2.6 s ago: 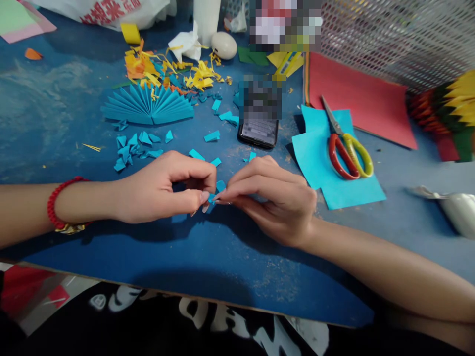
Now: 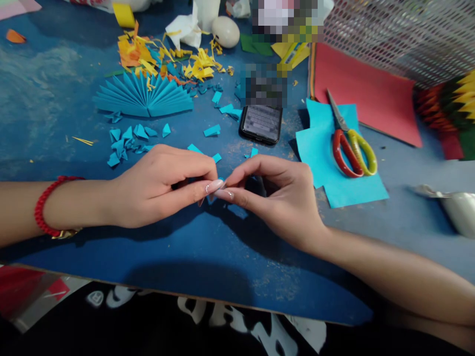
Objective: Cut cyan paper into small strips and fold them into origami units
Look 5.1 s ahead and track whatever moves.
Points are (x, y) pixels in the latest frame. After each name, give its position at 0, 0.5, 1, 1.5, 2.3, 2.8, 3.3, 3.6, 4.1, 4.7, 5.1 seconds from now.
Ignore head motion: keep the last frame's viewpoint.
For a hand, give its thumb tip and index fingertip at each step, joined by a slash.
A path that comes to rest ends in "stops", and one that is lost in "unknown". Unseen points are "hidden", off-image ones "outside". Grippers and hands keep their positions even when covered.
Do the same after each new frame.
left hand: (220, 185)/(205, 200) (216, 191)/(203, 205) (214, 196)/(212, 207) (220, 191)/(205, 207) (222, 191)/(204, 205) (219, 191)/(203, 205) (214, 204)/(210, 216) (214, 212)/(208, 223) (228, 184)/(203, 209) (229, 190)/(203, 208) (226, 198)/(201, 211)
right hand: (209, 194)/(226, 193) (200, 204)/(216, 205) (198, 212)/(218, 210) (198, 214)/(219, 210) (198, 210)/(217, 204) (201, 201)/(214, 202) (198, 215)/(220, 218) (196, 221)/(223, 222) (220, 191)/(225, 197) (209, 201)/(219, 201) (210, 210)/(222, 203)

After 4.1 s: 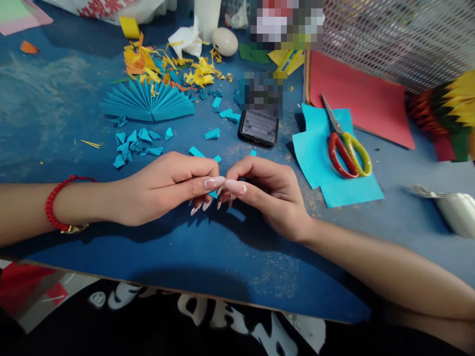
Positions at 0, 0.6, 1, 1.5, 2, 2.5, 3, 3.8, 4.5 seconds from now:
small folded cyan paper piece: (217, 192) (215, 190) (214, 189) (214, 205) (222, 198) (222, 182) (220, 190) (216, 188) (215, 187)
left hand: (228, 184)/(204, 208) (228, 189)/(204, 206) (226, 196)/(203, 209) (223, 225)/(195, 228) (224, 219)/(213, 223) (242, 205)/(210, 208) (226, 197)/(208, 212) (230, 208)/(202, 210) (216, 200)/(204, 203)
right hand: (221, 189)/(225, 195) (210, 199)/(219, 200) (211, 208)/(222, 202) (219, 214)/(208, 205) (216, 210)/(226, 200) (221, 193)/(227, 183) (214, 188)/(226, 195) (209, 203)/(227, 206) (214, 192)/(229, 206)

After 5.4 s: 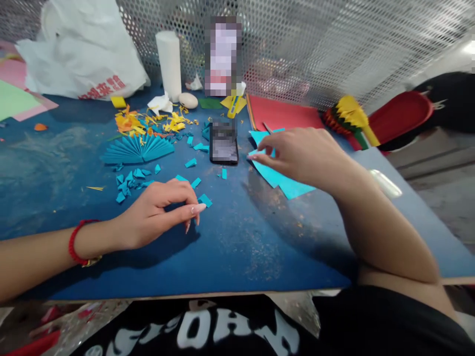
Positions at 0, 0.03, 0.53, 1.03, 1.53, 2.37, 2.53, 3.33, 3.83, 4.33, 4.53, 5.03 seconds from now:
small folded cyan paper piece: hidden hidden hidden hidden (200, 179) (202, 180) (200, 177) (173, 167) stops
red and yellow scissors: (269, 134) (269, 134) (289, 154) (292, 149) (346, 108) (340, 123) (338, 127) (218, 215) (212, 212) stops
cyan paper sheet: (269, 168) (269, 168) (269, 168) (269, 168) (293, 133) (276, 150) stops
left hand: (204, 206)/(195, 224) (204, 204)/(196, 223) (202, 191)/(195, 209) (205, 186)/(201, 202) (205, 182)/(201, 201) (207, 183)/(209, 195) (205, 183)/(207, 192) (171, 174)/(183, 184) (173, 177)/(182, 191) (172, 179)/(185, 188) stops
right hand: (255, 155)/(265, 158) (264, 151)/(275, 153) (287, 155)/(294, 155) (297, 157)/(306, 164) (343, 132)/(367, 116) unknown

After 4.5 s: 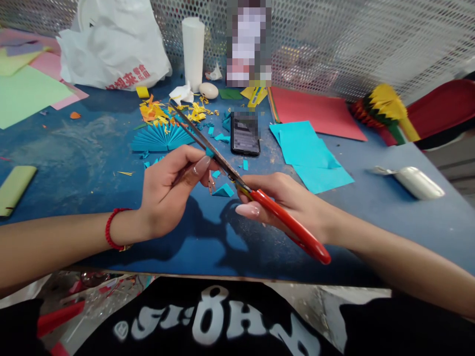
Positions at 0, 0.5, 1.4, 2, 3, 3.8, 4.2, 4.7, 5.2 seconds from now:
small folded cyan paper piece: (210, 152) (210, 153) (217, 157) (217, 155) (224, 168) (226, 183) stops
red and yellow scissors: (251, 194) (253, 195) (263, 191) (335, 133) (316, 144) stops
left hand: (210, 162)/(217, 171) (210, 163)/(217, 172) (213, 164)/(220, 172) (220, 159)/(224, 176) (220, 170)/(220, 183) (224, 184)/(221, 192) (225, 187)/(223, 194) (223, 188)/(221, 193) (223, 188)/(219, 195)
right hand: (225, 213)/(258, 211) (223, 207)/(262, 211) (241, 210)/(280, 211) (317, 135)/(350, 150) (226, 174)/(235, 188) (225, 179)/(240, 193) (228, 186)/(242, 193) (225, 187)/(237, 195) (225, 188)/(236, 196)

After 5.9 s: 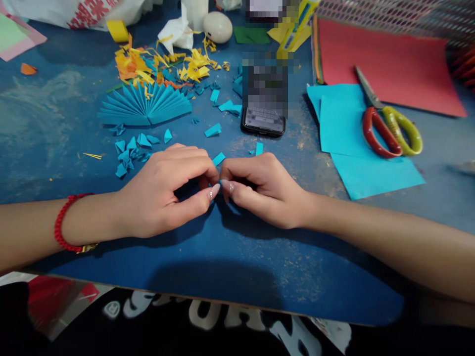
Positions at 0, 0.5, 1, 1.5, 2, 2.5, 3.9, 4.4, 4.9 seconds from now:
left hand: (215, 187)/(211, 193) (214, 185)/(210, 193) (213, 182)/(209, 190) (213, 180)/(209, 188) (215, 181)/(209, 188) (215, 182)/(214, 188) (214, 185)/(213, 192) (213, 179)/(211, 188) (217, 170)/(209, 188)
right hand: (220, 188)/(236, 200) (220, 186)/(236, 200) (216, 184)/(238, 192) (213, 177)/(243, 181) (217, 187)/(229, 188) (214, 188)/(231, 190) (222, 180)/(231, 192) (221, 183)/(229, 190) (215, 183)/(222, 191)

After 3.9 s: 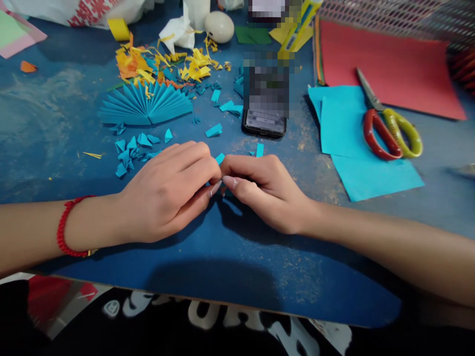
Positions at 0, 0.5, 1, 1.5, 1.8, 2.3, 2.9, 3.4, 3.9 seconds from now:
left hand: (214, 186)/(214, 193) (214, 180)/(212, 189) (217, 171)/(210, 189) (215, 170)/(210, 186) (217, 170)/(211, 187) (219, 171)/(211, 188) (218, 172)/(213, 189) (217, 188)/(209, 190) (215, 190)/(208, 190)
right hand: (223, 181)/(232, 193) (221, 184)/(230, 191) (216, 184)/(222, 192) (217, 187)/(220, 193) (218, 185)/(221, 193) (218, 182)/(221, 193) (219, 180)/(223, 194) (213, 187)/(228, 194) (212, 190)/(225, 196)

